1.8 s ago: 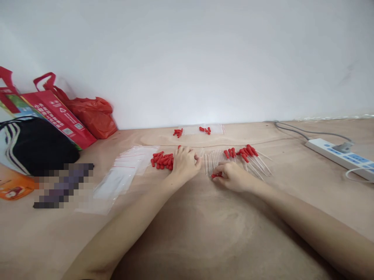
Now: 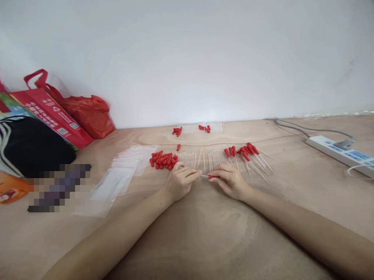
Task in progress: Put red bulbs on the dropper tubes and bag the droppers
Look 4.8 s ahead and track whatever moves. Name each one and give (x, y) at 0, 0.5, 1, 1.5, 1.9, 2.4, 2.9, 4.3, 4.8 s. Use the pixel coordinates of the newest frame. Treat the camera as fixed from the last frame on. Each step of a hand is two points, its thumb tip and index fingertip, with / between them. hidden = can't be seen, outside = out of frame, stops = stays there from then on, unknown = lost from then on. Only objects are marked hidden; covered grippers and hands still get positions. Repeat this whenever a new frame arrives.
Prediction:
red rubber bulb: (212, 177) (211, 179) (210, 179) (212, 177) (210, 180) (207, 178) (218, 156) (239, 152) (241, 155)
clear dropper tube: (196, 174) (195, 177) (196, 177) (196, 175) (195, 178) (194, 178) (208, 167) hidden hidden
left hand: (193, 175)/(202, 175) (194, 177)/(202, 177) (194, 177)/(202, 177) (199, 175)/(201, 176) (200, 178)/(201, 180) (200, 177)/(201, 180) (204, 180)/(205, 171) (201, 176)/(200, 173) (200, 176)/(199, 173)
right hand: (212, 179)/(208, 178) (212, 181)/(207, 179) (212, 181)/(206, 180) (210, 180)/(208, 178) (207, 182)/(207, 181) (205, 180)/(205, 179) (219, 157)/(216, 152) (242, 152)/(237, 153) (239, 143)/(239, 146)

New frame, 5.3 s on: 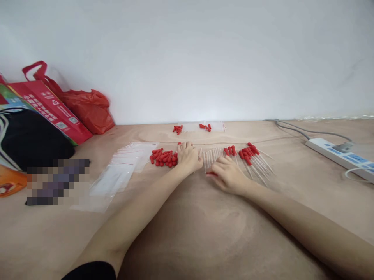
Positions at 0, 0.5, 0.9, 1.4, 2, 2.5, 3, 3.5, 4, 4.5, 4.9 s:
red rubber bulb: (212, 174) (211, 180) (214, 170) (213, 168) (214, 171) (213, 174) (213, 176) (211, 176) (217, 154) (252, 146) (253, 148)
clear dropper tube: (200, 156) (199, 151) (194, 160) (196, 167) (198, 170) (197, 172) (197, 174) (196, 175) (206, 167) (262, 161) hidden
left hand: (201, 157)/(198, 156) (200, 149)/(198, 151) (190, 163)/(193, 163) (188, 169)/(198, 168) (191, 171)/(202, 170) (190, 173)/(202, 173) (192, 175)/(202, 175) (193, 176)/(202, 176) (203, 177)/(206, 170) (201, 176)/(204, 173) (201, 175)/(204, 174)
right hand: (210, 174)/(212, 174) (210, 185)/(209, 180) (214, 173)/(210, 168) (213, 171)/(209, 170) (212, 175)/(209, 174) (212, 177)/(211, 176) (211, 180)/(209, 178) (208, 179)/(206, 178) (214, 158)/(212, 150) (252, 149)/(252, 146) (246, 151)/(244, 147)

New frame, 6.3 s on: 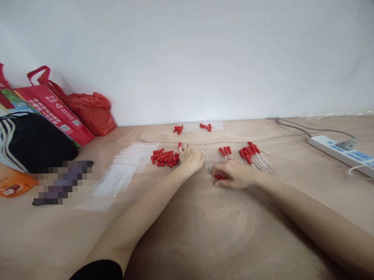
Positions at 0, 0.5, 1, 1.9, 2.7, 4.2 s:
red rubber bulb: (219, 177) (213, 166) (210, 170) (210, 176) (208, 177) (240, 149)
clear dropper tube: hidden (194, 169) (194, 171) (195, 174) (193, 176) (248, 165)
left hand: (202, 155)/(196, 156) (192, 168)/(197, 167) (192, 170)/(197, 170) (191, 175)/(201, 174) (191, 176)/(201, 176) (198, 175)/(202, 174)
right hand: (218, 185)/(217, 180) (212, 169)/(210, 169) (208, 173)/(205, 171) (208, 178)/(206, 178) (205, 179)/(204, 178) (237, 153)/(240, 146)

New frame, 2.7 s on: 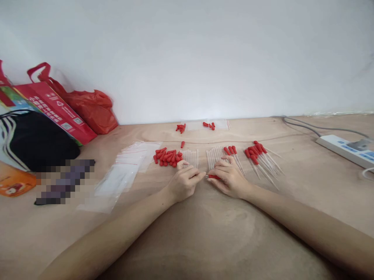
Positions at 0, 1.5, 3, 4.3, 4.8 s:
red rubber bulb: (213, 177) (245, 148) hidden hidden hidden
clear dropper tube: (197, 176) (253, 165) hidden hidden hidden
red rubber bulb: (183, 144) (183, 144) (183, 144) hidden (193, 143)
left hand: (195, 176)/(205, 176) (203, 175)/(207, 174) (200, 171)/(201, 173) (186, 146)/(184, 144) (194, 147)/(194, 140)
right hand: (209, 179)/(209, 178) (242, 152)/(245, 145) (233, 155)/(237, 154) (234, 157)/(235, 159) (236, 156)/(238, 159)

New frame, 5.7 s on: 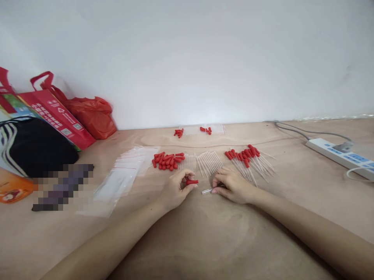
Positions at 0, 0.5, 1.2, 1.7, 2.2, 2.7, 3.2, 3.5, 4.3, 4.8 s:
red rubber bulb: (192, 182) (195, 180) (195, 184) (197, 187) (199, 188) (222, 151) (220, 156) stops
clear dropper tube: (213, 190) (210, 179) (213, 184) (213, 186) (214, 188) (233, 160) (226, 168) stops
left hand: (195, 184)/(194, 178) (196, 180)/(199, 182) (198, 184)/(199, 187) (201, 187)/(201, 190) (202, 188)/(202, 191) (198, 183)/(198, 170) (198, 184)/(199, 175) (197, 185)/(198, 179) (191, 176)/(190, 174) (189, 176)/(188, 173)
right hand: (212, 192)/(215, 189) (211, 181)/(212, 182) (210, 186)/(210, 189) (211, 187)/(210, 191) (208, 188)/(209, 193) (229, 160)/(230, 162) (241, 157)/(244, 155) (233, 149)/(236, 149) (231, 150)/(234, 149) (225, 146)/(229, 148)

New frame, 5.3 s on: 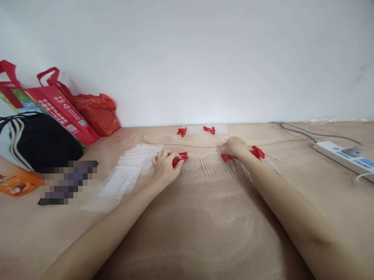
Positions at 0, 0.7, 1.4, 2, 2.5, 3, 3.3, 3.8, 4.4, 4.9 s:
red rubber bulb: hidden hidden (199, 184) (202, 185) (203, 189) (205, 190) (208, 169) (229, 156) (231, 155) hidden
clear dropper tube: (228, 145) (219, 187) (219, 185) (219, 187) (219, 190) (220, 193) (225, 174) (236, 169) hidden hidden
left hand: (182, 161)/(181, 161) (191, 154)/(191, 155) (201, 187)/(202, 182) (205, 187)/(208, 188) (206, 191)/(207, 193) (208, 192)/(209, 194) (201, 181)/(201, 170) (193, 174)/(194, 171) (191, 173)/(192, 170) (178, 151)/(179, 151)
right hand: (225, 146)/(228, 146) (219, 189)/(213, 186) (220, 188)/(214, 186) (218, 188)/(210, 186) (216, 190)/(212, 191) (213, 190)/(209, 192) (226, 176)/(220, 175) (234, 164)/(234, 160) (237, 167)/(234, 163) (225, 159)/(227, 163)

